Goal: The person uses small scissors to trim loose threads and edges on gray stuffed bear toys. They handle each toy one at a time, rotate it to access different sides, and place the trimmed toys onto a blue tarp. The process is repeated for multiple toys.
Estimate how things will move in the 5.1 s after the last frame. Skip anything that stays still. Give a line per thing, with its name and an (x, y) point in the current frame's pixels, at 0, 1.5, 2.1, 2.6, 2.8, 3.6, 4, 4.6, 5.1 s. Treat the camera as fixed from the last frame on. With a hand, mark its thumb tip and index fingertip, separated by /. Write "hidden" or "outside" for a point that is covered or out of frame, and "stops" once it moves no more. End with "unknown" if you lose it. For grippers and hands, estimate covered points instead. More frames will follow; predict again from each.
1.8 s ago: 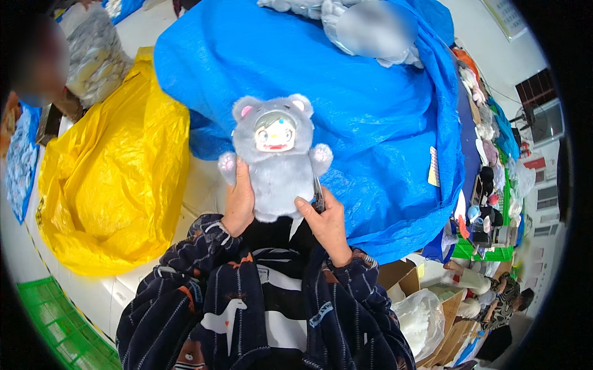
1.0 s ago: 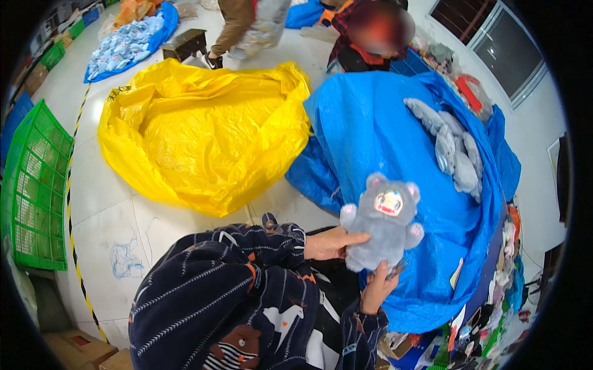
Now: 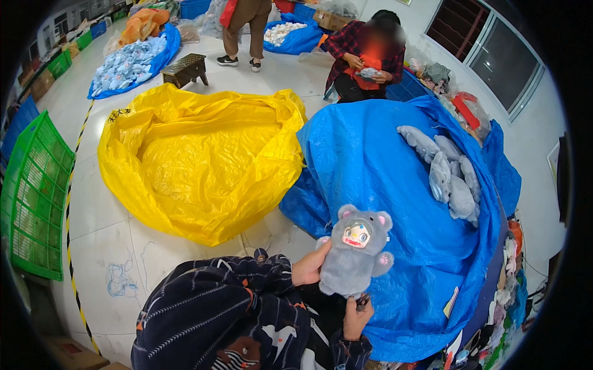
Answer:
gray plush bear toy: (354, 253) (297, 297) (301, 300) (303, 300) (305, 296) (291, 279) (291, 279) (297, 283) (204, 107)
small metal scissors: (362, 301) hidden (376, 301) (376, 300) (374, 299) (379, 312) (356, 306) (352, 310) (416, 309)
left hand: (334, 238)/(349, 244) (344, 261)/(342, 273) (337, 273)/(336, 277) (333, 271)/(338, 271) (327, 288)/(334, 284) (319, 257)/(323, 260) (322, 264)/(326, 263) (310, 263)/(312, 264) (314, 179)/(326, 159)
right hand: (350, 298)/(353, 296) (360, 292)/(366, 290) (367, 298)/(362, 299) (369, 298)/(362, 301) (372, 294)/(364, 298) (371, 304)/(362, 308) (348, 303)/(348, 300) (345, 307)/(346, 304) (416, 305)/(420, 303)

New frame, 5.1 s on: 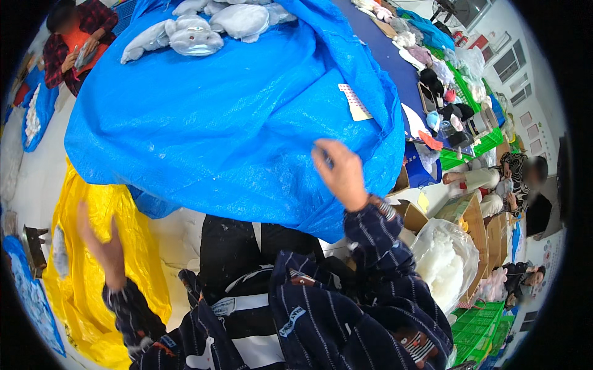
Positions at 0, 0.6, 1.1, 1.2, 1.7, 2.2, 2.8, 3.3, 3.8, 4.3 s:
gray plush bear toy: (60, 252) (81, 253) stops
gray plush bear toy: (194, 35) (194, 35) (194, 35) (194, 35) (194, 35) (183, 74) (185, 92) (219, 254) (229, 247) (236, 249)
small metal scissors: (325, 156) (362, 81) (362, 88) (366, 95) (285, 5) (276, 36) (259, 108) (266, 238) (266, 209) (262, 198)
large blue tarp: (246, 116) (239, 122) (238, 128) (237, 132) (233, 139) (239, 157) (227, 129) stops
left hand: (103, 216)/(82, 203) (156, 137)/(161, 115) (137, 193)/(140, 180) (137, 211)/(139, 196) (147, 205)/(140, 177) (184, 129)/(177, 93) (172, 126)/(165, 93) (218, 283)/(191, 232) (218, 247)/(205, 224) (202, 232)/(215, 224)
right hand: (318, 154)/(321, 146) (368, 88)/(368, 84) (353, 96)/(362, 83) (357, 101)/(363, 83) (291, 6)/outside (341, 40)/(345, 39) (253, 115)/(249, 82) (260, 243)/(250, 242) (246, 221)/(250, 208) (254, 202)/(250, 212)

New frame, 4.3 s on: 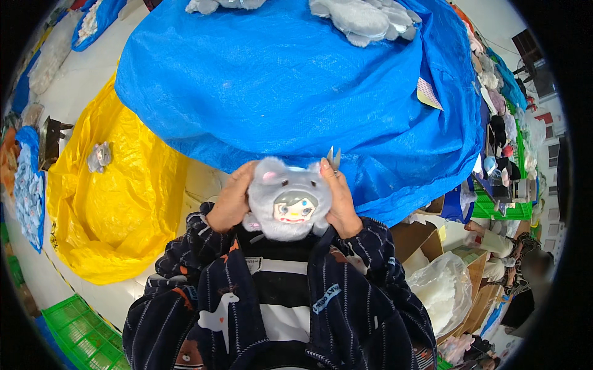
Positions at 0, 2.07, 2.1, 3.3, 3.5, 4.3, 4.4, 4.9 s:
gray plush bear toy: (289, 200) (292, 141) (292, 141) (297, 137) (289, 139) (318, 171) (304, 173) (291, 167)
small metal scissors: (334, 160) (350, 149) (349, 151) (330, 180) (332, 177) (318, 188) (314, 183) (304, 195)
left hand: (260, 170)/(274, 168) (259, 139)/(268, 134) (258, 139)/(268, 134) (282, 177)/(283, 178) (272, 182)/(273, 178) (290, 223)/(291, 216) (285, 219)/(284, 211) (280, 198)/(274, 189)
right hand: (324, 161)/(314, 169) (332, 149)/(331, 151) (331, 151)/(329, 153) (312, 183)/(314, 181) (311, 183)/(314, 184) (302, 200)/(293, 184) (298, 200)/(291, 189) (295, 195)/(297, 190)

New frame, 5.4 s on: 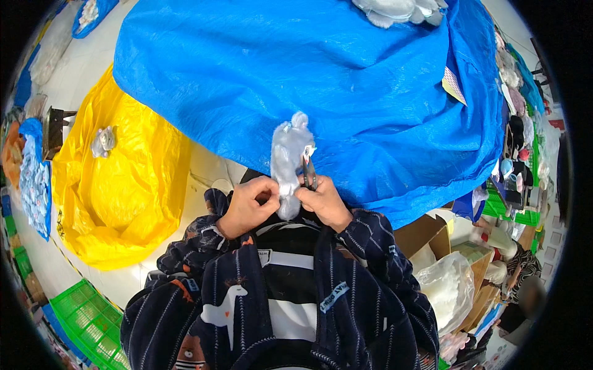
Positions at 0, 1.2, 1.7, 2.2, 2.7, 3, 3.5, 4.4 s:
gray plush bear toy: (290, 165) (292, 162) (287, 167) (280, 170) (281, 138) (316, 35) (312, 25) (312, 25)
small metal scissors: (309, 173) (302, 176) (298, 179) (317, 174) (334, 166) (414, 86) (457, 107) (352, 149)
sheet of red arrow stickers: (453, 86) (453, 86) (453, 86) (453, 86) (453, 86) (453, 86) (452, 81) (369, 112)
left hand: (276, 198)/(278, 191) (287, 194)/(285, 189) (279, 189)/(283, 188) (269, 191)/(272, 173) (254, 166)/(255, 154) (285, 52)/(284, 42) (271, 79)/(274, 72) (344, 142)/(355, 123)
right hand: (296, 192)/(292, 189) (292, 186)/(295, 183) (285, 191)/(285, 188) (301, 178)/(311, 170) (306, 163)/(317, 142) (400, 75)/(410, 71) (449, 100)/(453, 88) (362, 144)/(362, 119)

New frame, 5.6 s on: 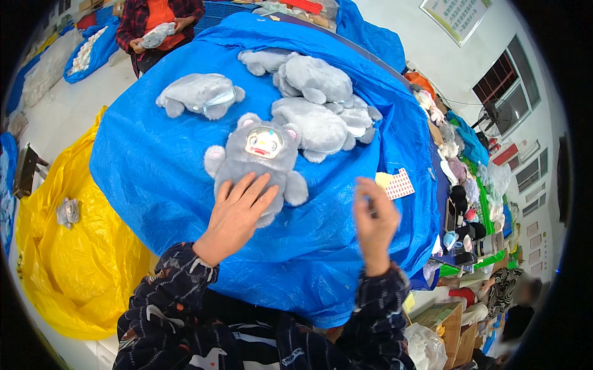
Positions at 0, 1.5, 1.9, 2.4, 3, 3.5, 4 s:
gray plush bear toy: (257, 169) (248, 159) (250, 160) (251, 161) (252, 163) (252, 162) (276, 159)
small metal scissors: (370, 205) (318, 172) (328, 178) (331, 185) (338, 195) (324, 203) (363, 241)
left hand: (256, 217)/(273, 190) (265, 201)/(268, 181) (266, 199)/(270, 181) (266, 198)/(269, 181) (266, 201)/(269, 183) (258, 208)/(268, 186) (262, 207)/(265, 186)
right hand: (359, 198)/(362, 189) (300, 165)/(300, 159) (311, 172)/(310, 167) (314, 179)/(313, 173) (319, 188)/(319, 182) (310, 195)/(312, 189) (349, 220)/(347, 217)

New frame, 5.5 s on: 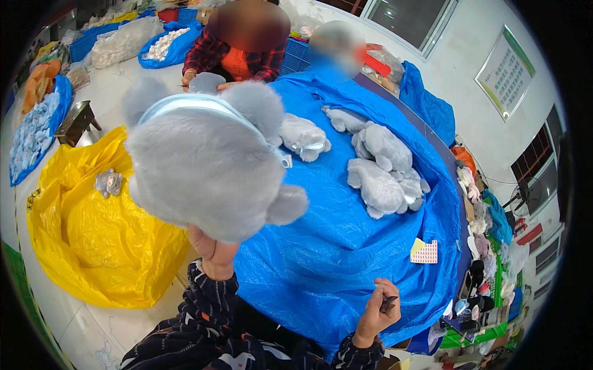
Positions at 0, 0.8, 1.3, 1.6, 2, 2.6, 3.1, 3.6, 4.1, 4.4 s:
gray plush bear toy: (208, 162) (246, 157) (237, 162) (239, 160) (321, 201) (332, 221) (334, 219) (341, 223) stops
small metal scissors: (387, 303) (385, 302) (376, 304) (374, 302) (377, 291) (374, 292) (375, 283) (378, 281) (363, 259) (364, 260)
left hand: (185, 218)/(203, 185) (221, 214)/(227, 179) (212, 213)/(217, 182) (218, 213)/(217, 181) (311, 237)/(319, 227) (318, 257)/(339, 247) (323, 258)/(344, 247) (329, 259)/(350, 249) stops
right hand: (377, 288)/(377, 287) (375, 290)/(375, 285) (368, 289)/(367, 288) (366, 289)/(366, 287) (372, 280)/(373, 276) (367, 285)/(371, 280) (369, 276)/(369, 272) (373, 272)/(379, 263) (371, 258)/(373, 244) (373, 262)/(373, 247)

